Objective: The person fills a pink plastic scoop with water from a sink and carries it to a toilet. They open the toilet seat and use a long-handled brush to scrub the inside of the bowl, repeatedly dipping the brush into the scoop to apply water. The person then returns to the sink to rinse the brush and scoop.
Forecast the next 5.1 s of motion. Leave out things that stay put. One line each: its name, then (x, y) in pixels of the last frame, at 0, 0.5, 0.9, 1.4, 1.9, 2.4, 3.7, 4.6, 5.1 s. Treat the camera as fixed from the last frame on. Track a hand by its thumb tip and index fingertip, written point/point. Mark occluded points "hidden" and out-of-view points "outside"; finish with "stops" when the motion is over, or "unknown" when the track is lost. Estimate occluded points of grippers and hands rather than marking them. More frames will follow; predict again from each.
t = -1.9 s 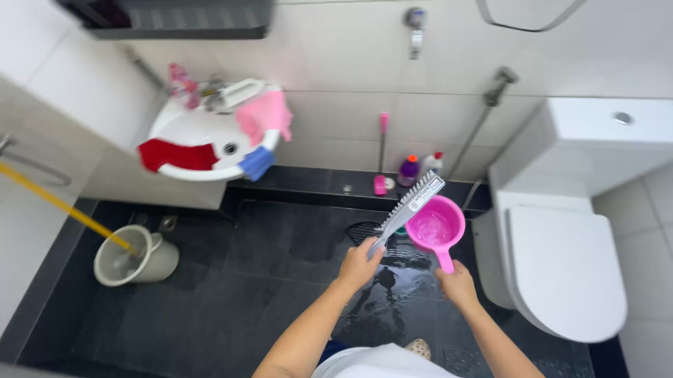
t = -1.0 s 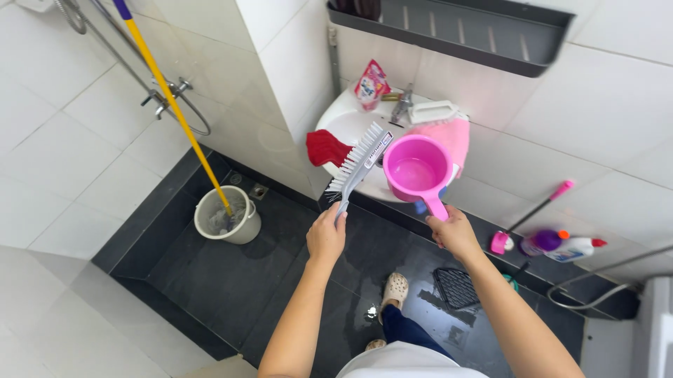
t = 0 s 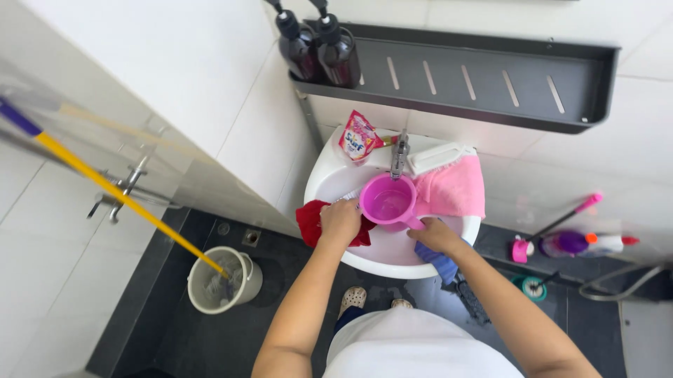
gray long-handled brush with white bristles: (349, 198) (315, 189) (315, 189) (315, 189) (315, 189) (315, 189) (315, 189) (318, 190) (326, 202)
chrome sink faucet lever: (403, 144) (380, 130) (387, 129) (385, 124) (385, 124) (384, 131) (390, 135) (390, 137) (383, 147)
left hand: (361, 210)/(356, 207) (377, 158)/(377, 142) (390, 149)/(399, 140) (377, 168)/(379, 172) (379, 176)/(382, 176) (370, 176)/(372, 176) (359, 188)/(363, 180) (336, 211)/(336, 209) (332, 228)/(335, 220)
right hand: (409, 233)/(415, 226) (411, 213)/(409, 199) (395, 206)/(403, 191) (388, 180)/(388, 179) (381, 178)/(384, 176) (394, 154)/(393, 141) (389, 179)/(391, 170) (385, 162)/(403, 142) (402, 216)/(413, 209)

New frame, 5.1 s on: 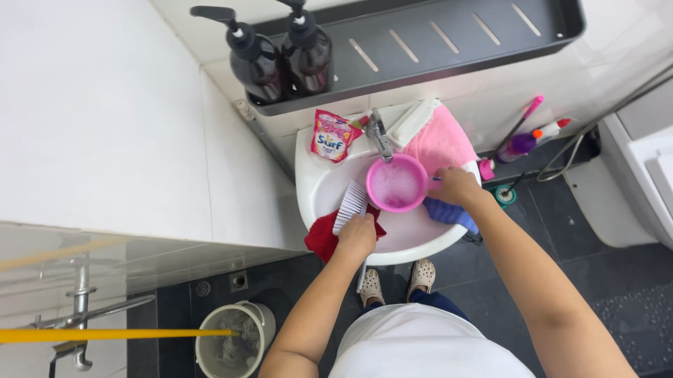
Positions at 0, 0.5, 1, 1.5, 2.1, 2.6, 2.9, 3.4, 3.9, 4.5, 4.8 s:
pink plastic scoop: (397, 184) (398, 196) (464, 211) (541, 250) (554, 250) (652, 332) outside outside outside outside outside
gray long-handled brush with white bristles: (355, 210) (357, 215) (384, 227) (448, 211) (530, 187) outside outside outside outside outside outside
left hand: (370, 231)/(367, 222) (370, 241)/(370, 215) (373, 240)/(377, 223) (430, 234)/(431, 219) (474, 225)/(477, 202) (611, 307)/(622, 288) outside outside outside outside outside
right hand: (428, 187)/(433, 176) (431, 222)/(436, 213) (499, 264)/(506, 252) (566, 312)/(567, 302) (543, 297)/(545, 294) (625, 362)/(625, 363) outside outside outside outside outside

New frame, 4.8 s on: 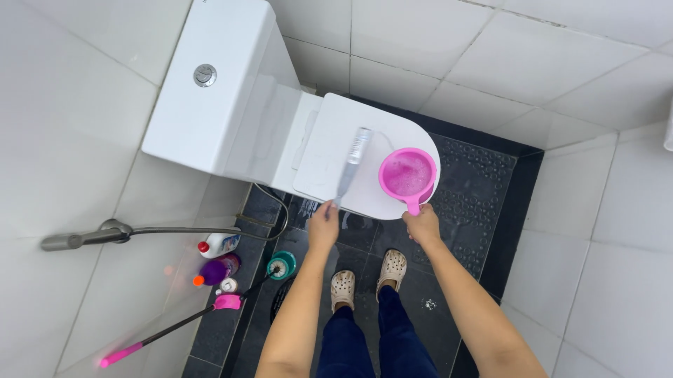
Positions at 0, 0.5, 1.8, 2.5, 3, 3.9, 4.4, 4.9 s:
pink plastic scoop: (408, 176) (442, 177) (438, 216) (386, 248) (277, 207) (150, 101) (149, 86) (144, 80)
gray long-handled brush with white bristles: (352, 164) (398, 172) (373, 207) (322, 244) (191, 227) (71, 98) (61, 74) (77, 63)
left hand: (335, 204)/(333, 201) (376, 200)/(375, 196) (368, 243)/(364, 236) (318, 320)/(317, 300) (195, 352)/(180, 324) (38, 222)/(19, 188) (31, 190)/outside (211, 208)/(212, 174)
right hand: (405, 212)/(414, 210) (429, 208)/(437, 210) (430, 249)/(435, 254) (385, 310)/(382, 316) (266, 310)/(274, 311) (91, 161)/(107, 174) (90, 135)/(110, 151) (278, 159)/(275, 167)

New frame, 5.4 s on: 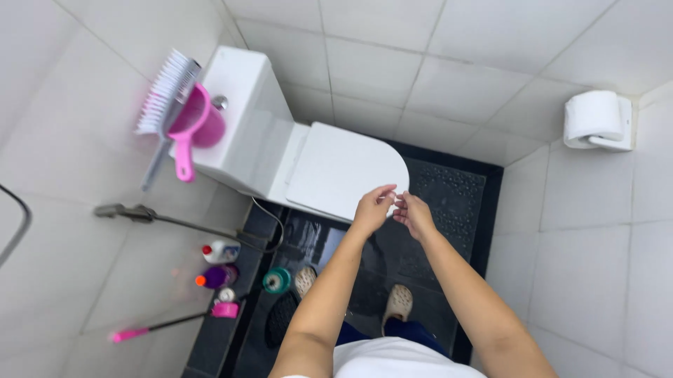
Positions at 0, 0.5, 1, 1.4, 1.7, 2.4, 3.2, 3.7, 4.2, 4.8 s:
white toilet lid: (347, 171) (347, 171) (347, 171) (347, 171) (347, 162) (328, 145) (277, 119) (273, 112) (271, 106) (264, 133)
left hand: (393, 199)/(395, 190) (394, 196)/(396, 191) (378, 196)/(379, 191) (376, 201)/(378, 194) (380, 203)/(381, 197) (343, 184)/(342, 176) (254, 144)/(251, 134) (240, 130)/(235, 123) (208, 114)/(202, 106) (147, 159)/(140, 155)
right hand: (406, 195)/(397, 200) (429, 195)/(417, 196) (398, 195)/(395, 195) (395, 192)/(390, 192) (400, 189)/(397, 188) (361, 149)/(355, 147) (267, 97)/(257, 106) (247, 86)/(239, 98) (244, 112)/(239, 124) (172, 140)/(169, 152)

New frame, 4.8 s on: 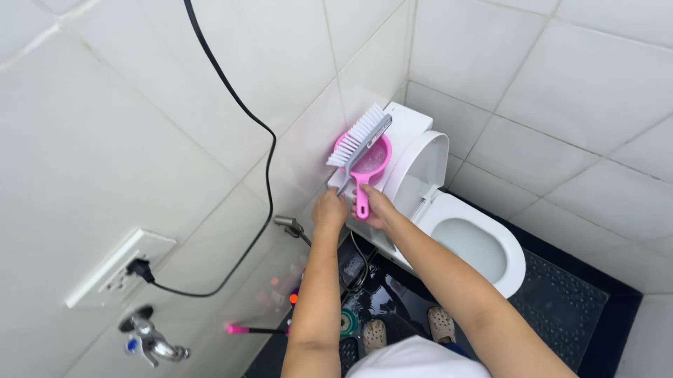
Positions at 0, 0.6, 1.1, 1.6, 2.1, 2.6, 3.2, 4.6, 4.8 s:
pink plastic scoop: (369, 159) (416, 150) (548, 263) (623, 322) (577, 275) (522, 232) (512, 229) (556, 276) (561, 277)
gray long-handled brush with white bristles: (359, 144) (391, 136) (559, 259) (652, 357) (598, 279) (500, 208) (450, 211) (490, 236) (519, 265)
left hand: (343, 193)/(335, 187) (364, 201)/(357, 189) (531, 293)/(520, 281) (646, 375)/(632, 360) (580, 280)/(577, 279) (479, 218)/(473, 222) (446, 234)/(443, 233) (485, 265)/(484, 266) (500, 283)/(498, 281)
right hand: (364, 181)/(354, 189) (401, 204)/(407, 208) (553, 320)/(558, 327) outside (590, 317)/(594, 326) (523, 251)/(525, 258) (508, 242)/(509, 250) (560, 297)/(561, 308) (566, 301)/(567, 312)

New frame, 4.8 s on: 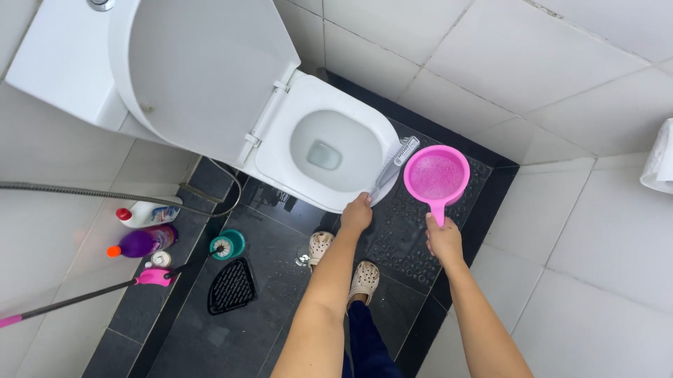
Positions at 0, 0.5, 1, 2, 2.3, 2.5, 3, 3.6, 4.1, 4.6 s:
pink plastic scoop: (436, 176) (423, 185) (376, 207) (302, 173) (300, 135) (306, 113) (319, 92) (300, 81) (280, 140) (256, 257)
gray long-handled brush with white bristles: (393, 168) (384, 199) (325, 214) (263, 175) (268, 140) (258, 115) (280, 101) (271, 121) (227, 168) (174, 324)
left hand: (367, 197)/(368, 194) (369, 236)/(370, 232) (308, 250)/(310, 241) (254, 214)/(255, 208) (256, 182)/(258, 177) (260, 163)/(260, 158) (271, 139)/(270, 134) (263, 160)/(264, 155) (231, 217)/(230, 210) (142, 361)/(134, 339)
right hand: (428, 214)/(428, 227) (415, 228)/(423, 236) (368, 247)/(380, 253) (303, 201)/(308, 215) (303, 168)/(311, 182) (308, 149)/(319, 161) (321, 127)/(329, 142) (305, 125)/(320, 127) (293, 173)/(303, 185) (272, 301)/(280, 304)

